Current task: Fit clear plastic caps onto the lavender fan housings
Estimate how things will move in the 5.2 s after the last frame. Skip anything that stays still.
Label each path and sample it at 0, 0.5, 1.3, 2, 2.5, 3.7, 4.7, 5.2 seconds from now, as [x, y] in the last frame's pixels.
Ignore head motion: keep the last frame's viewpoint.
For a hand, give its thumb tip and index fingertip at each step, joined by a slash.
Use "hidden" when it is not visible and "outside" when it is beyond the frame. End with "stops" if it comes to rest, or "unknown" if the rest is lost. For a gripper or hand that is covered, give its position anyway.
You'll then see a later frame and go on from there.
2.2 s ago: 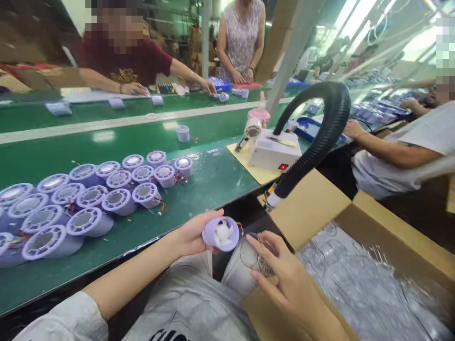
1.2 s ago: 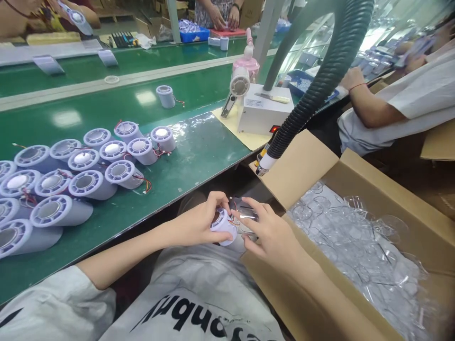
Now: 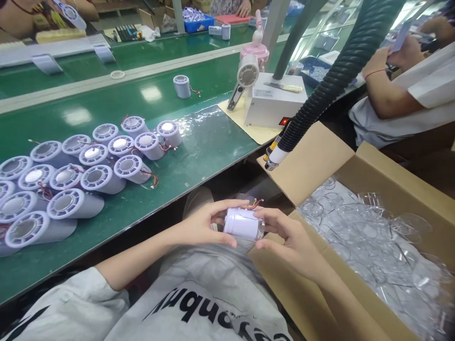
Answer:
lavender fan housing: [242, 224] [244, 229] [255, 189] [251, 193] [250, 198] [245, 213] [249, 217] [248, 222]
clear plastic cap: [247, 225] [249, 230] [260, 192] [263, 198] [272, 203] [268, 217] [255, 218] [252, 223]
left hand: [238, 250]/[252, 203] [239, 256]/[254, 208] [254, 199]/[264, 173] [247, 204]/[257, 187] [249, 212]/[260, 193] [242, 227]/[249, 218] [244, 245]/[257, 198] [244, 244]/[257, 203]
right hand: [255, 239]/[252, 216] [261, 228]/[255, 216] [270, 183]/[258, 190] [274, 180]/[265, 192] [285, 183]/[270, 194] [278, 198]/[268, 211] [268, 200]/[258, 211] [269, 201]/[248, 235]

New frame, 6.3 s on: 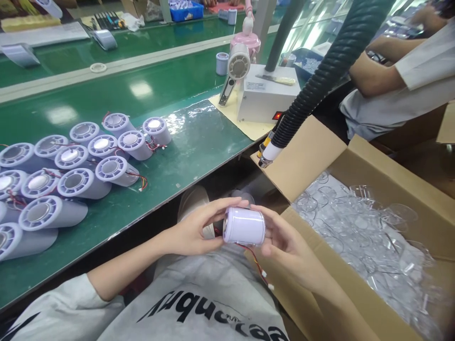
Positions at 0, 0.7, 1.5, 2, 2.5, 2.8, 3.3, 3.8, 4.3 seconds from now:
lavender fan housing: [245, 226] [244, 233] [180, 122] [158, 86] stops
clear plastic cap: [246, 226] [245, 233] [180, 123] [158, 87] stops
lavender fan housing: [157, 131] [157, 131] [157, 131] [152, 135] [217, 201] [225, 228] [222, 212] [221, 209] [215, 221]
clear plastic cap: hidden hidden hidden hidden [253, 210] [248, 214] [244, 214] stops
left hand: [230, 245]/[245, 200] [230, 256]/[241, 205] unknown
right hand: [261, 245]/[253, 208] [248, 256]/[251, 216] [310, 198]/[305, 197] unknown

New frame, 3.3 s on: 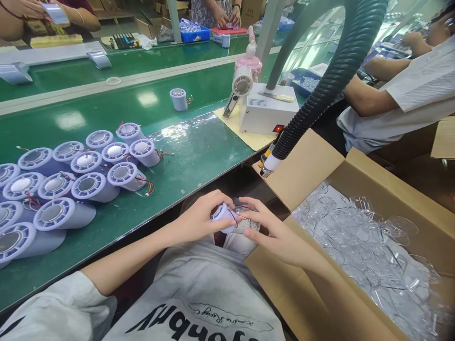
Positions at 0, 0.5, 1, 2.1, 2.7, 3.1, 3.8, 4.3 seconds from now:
lavender fan housing: [225, 218] [224, 214] [217, 227] [231, 227] [229, 231] [231, 236] [233, 238] [232, 232]
clear plastic cap: [246, 220] [246, 224] [244, 222] [236, 228] [234, 232] [236, 237] [237, 239] [236, 233]
left hand: [238, 222]/[236, 212] [234, 213]/[232, 205] [229, 210]/[228, 221] [231, 247]/[243, 212] [226, 255]/[242, 210] [225, 261]/[242, 212] [224, 262]/[243, 218] [228, 251]/[238, 212]
right hand: [240, 229]/[233, 224] [236, 227]/[236, 221] [237, 232]/[232, 214] [249, 214]/[256, 229] [243, 246]/[241, 222] [247, 244]/[242, 223] [251, 220]/[243, 237] [249, 225]/[241, 222]

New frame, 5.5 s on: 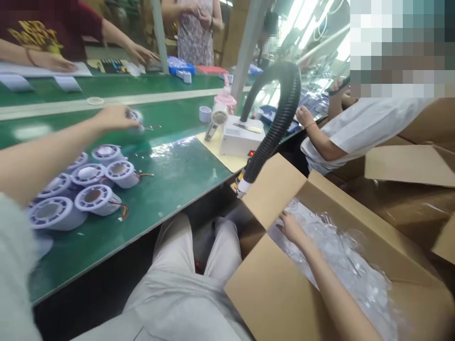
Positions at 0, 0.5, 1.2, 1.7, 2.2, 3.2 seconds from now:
lavender fan housing: [135, 119] [141, 129] stops
clear plastic cap: [136, 120] [141, 130] stops
lavender fan housing: [122, 174] [122, 174] [201, 246] [210, 247] [211, 249] [215, 258]
clear plastic cap: hidden hidden [233, 252] [222, 248] [217, 252] [220, 259]
left hand: [156, 119]/[137, 116] [145, 172]/[132, 163] [211, 227]/[213, 234] [215, 271]/[223, 233] [209, 275]/[220, 228] [206, 286]/[224, 237]

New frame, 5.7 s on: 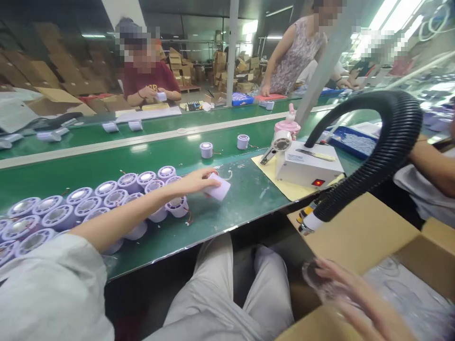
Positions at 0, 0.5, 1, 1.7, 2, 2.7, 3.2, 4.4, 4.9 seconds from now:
lavender fan housing: [218, 187] [257, 296] [258, 282] [270, 285] [274, 293] [274, 299] [272, 295] [219, 147] [207, 151]
clear plastic cap: [321, 280] [282, 297] [281, 296] [278, 291] [279, 298] [279, 302] [277, 299] [220, 148] [206, 152]
left hand: [221, 188]/[219, 183] [249, 315]/[271, 244] [260, 302]/[272, 268] [269, 305]/[276, 262] [263, 325]/[285, 273] [261, 329]/[284, 275] [265, 323]/[278, 275] [219, 147]/[221, 144] [193, 197]/[197, 182]
right hand: [321, 296]/[306, 262] [284, 307]/[262, 281] [273, 305]/[277, 312] [279, 311]/[277, 279] [285, 317]/[283, 280] [294, 295]/[281, 289] [290, 275]/[271, 302] [399, 300]/[402, 307] unknown

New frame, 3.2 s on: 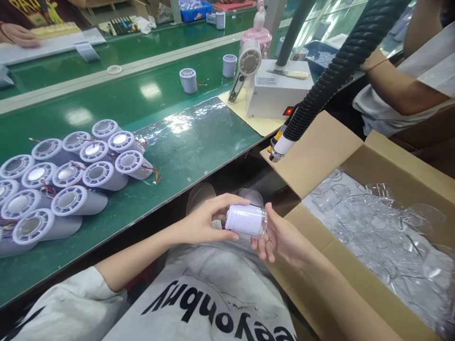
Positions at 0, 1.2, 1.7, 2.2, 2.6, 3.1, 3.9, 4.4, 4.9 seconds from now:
lavender fan housing: [245, 220] [162, 77] [146, 87] stops
clear plastic cap: [250, 221] [164, 79] [146, 88] stops
lavender fan housing: [133, 164] [133, 164] [133, 164] [184, 193] [227, 217] [240, 217] [241, 225] stops
clear plastic cap: hidden hidden hidden [264, 223] [252, 216] [246, 219] [247, 226] stops
left hand: [240, 241]/[249, 203] [163, 79]/[166, 74] [146, 153]/[148, 135] [184, 167]/[195, 180] [237, 213]/[238, 210] [242, 238]/[249, 201] [236, 248]/[250, 203] [236, 250]/[251, 205] [238, 249]/[252, 210]
right hand: [260, 200]/[246, 225] [337, 194]/[337, 198] unknown

